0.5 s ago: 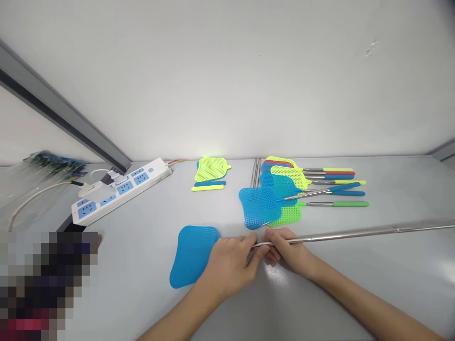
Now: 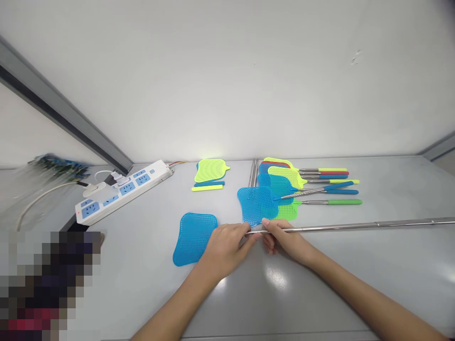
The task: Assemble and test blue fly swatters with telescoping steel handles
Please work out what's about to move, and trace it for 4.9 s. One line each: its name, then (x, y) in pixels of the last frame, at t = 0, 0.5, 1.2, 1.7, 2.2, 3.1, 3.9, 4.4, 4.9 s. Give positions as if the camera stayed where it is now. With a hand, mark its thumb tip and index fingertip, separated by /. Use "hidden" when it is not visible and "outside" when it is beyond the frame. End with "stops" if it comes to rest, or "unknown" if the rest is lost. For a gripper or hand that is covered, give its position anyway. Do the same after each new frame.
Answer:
blue fly swatter with extended steel handle: (313, 228) (315, 222) (322, 214) (330, 215) (332, 217) (334, 212) (335, 213) (337, 212) (339, 213)
left hand: (258, 234)/(248, 244) (248, 227)/(247, 218) (211, 199)/(201, 188) (217, 202)/(210, 189) (223, 205)/(213, 192) (226, 204)/(216, 191) stops
right hand: (264, 220)/(274, 247) (270, 210)/(281, 234) (283, 200)/(289, 221) (286, 201)/(290, 224) (284, 203)/(288, 227) (286, 200)/(285, 221) stops

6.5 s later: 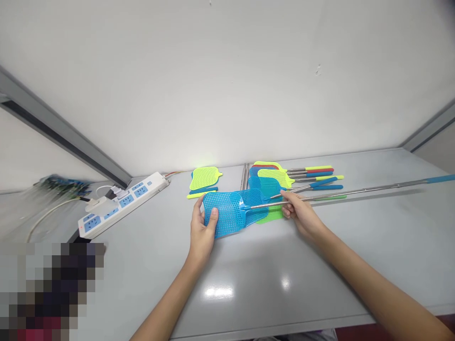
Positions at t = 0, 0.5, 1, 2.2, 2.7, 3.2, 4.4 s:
right hand: (281, 192)/(291, 204) (293, 184)/(303, 200) (304, 179)/(310, 197) (293, 185)/(292, 198) (291, 186)/(288, 199) (289, 189)/(284, 202) (287, 189)/(281, 204)

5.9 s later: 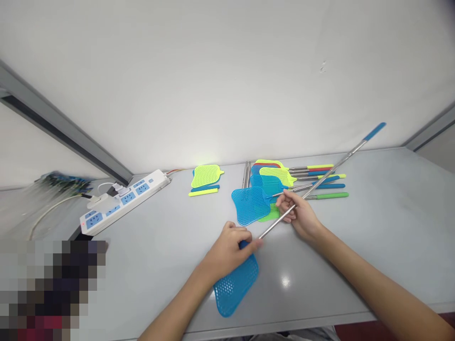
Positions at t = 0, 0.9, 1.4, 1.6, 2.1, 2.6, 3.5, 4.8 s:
blue fly swatter with extended steel handle: (299, 203) (300, 213) (299, 215) (298, 213) (293, 212) (291, 212) (287, 214) (286, 212)
left hand: (261, 242)/(248, 253) (266, 246)/(263, 261) (266, 245)/(262, 262) (264, 243)/(260, 260) (263, 242)/(258, 257) (263, 242)/(260, 255) (262, 244)/(258, 257) (259, 243)/(255, 258)
right hand: (284, 190)/(279, 204) (303, 190)/(309, 210) (296, 194)/(304, 214) (294, 193)/(303, 213) (291, 192)/(300, 211) (290, 191)/(299, 209) (287, 191)/(297, 208) (286, 191)/(294, 207)

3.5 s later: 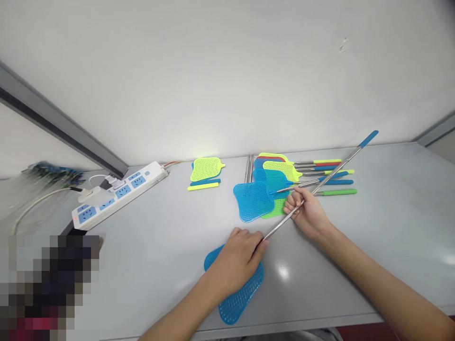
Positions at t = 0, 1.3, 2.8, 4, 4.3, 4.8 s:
right hand: (293, 187)/(304, 205) (292, 187)/(301, 205) (290, 187)/(295, 206) (293, 191)/(299, 212) (292, 192)/(297, 216) (291, 194)/(294, 220)

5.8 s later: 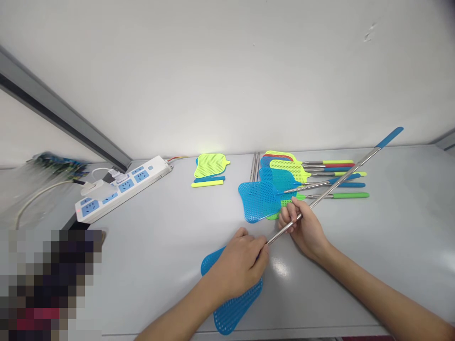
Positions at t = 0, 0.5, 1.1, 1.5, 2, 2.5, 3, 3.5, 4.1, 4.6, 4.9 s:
left hand: (268, 247)/(262, 263) (268, 248)/(262, 262) (264, 243)/(261, 258) (267, 246)/(260, 264) (268, 248)/(262, 266) (265, 243)/(258, 259) (263, 240)/(253, 256) (263, 239)/(254, 255) (262, 240)/(254, 256) (262, 242)/(257, 259) (262, 243)/(258, 262)
right hand: (292, 197)/(299, 221) (291, 197)/(298, 220) (290, 196)/(296, 218) (295, 197)/(298, 223) (288, 207)/(296, 232) (285, 205)/(291, 228) (283, 205)/(287, 225) (282, 204)/(286, 224) (281, 204)/(285, 224) (280, 204)/(285, 224) (281, 203)/(288, 230)

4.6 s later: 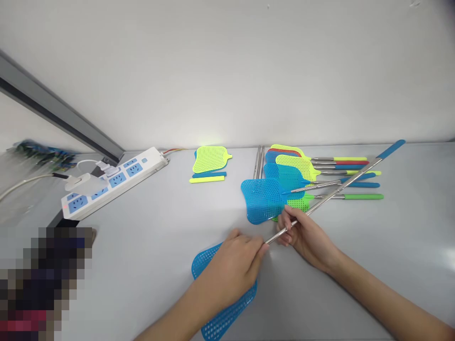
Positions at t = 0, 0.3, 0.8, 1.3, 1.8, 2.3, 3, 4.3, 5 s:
blue fly swatter with extended steel handle: (304, 215) (311, 215) (323, 216) (321, 215) (323, 216) (324, 223) stops
left hand: (267, 248)/(261, 265) (268, 249)/(263, 269) (272, 252)/(275, 265) (266, 241)/(258, 252) (264, 242)/(257, 252) (268, 248)/(260, 260) (272, 249)/(266, 260) (262, 249)/(258, 262) (265, 246)/(261, 260)
right hand: (288, 205)/(293, 229) (289, 205)/(297, 236) (286, 213)/(291, 247) (281, 218)/(277, 223) (283, 209)/(280, 232) (281, 219)/(298, 255) (273, 225)/(276, 258) (282, 224)/(300, 256) (275, 225)/(277, 256)

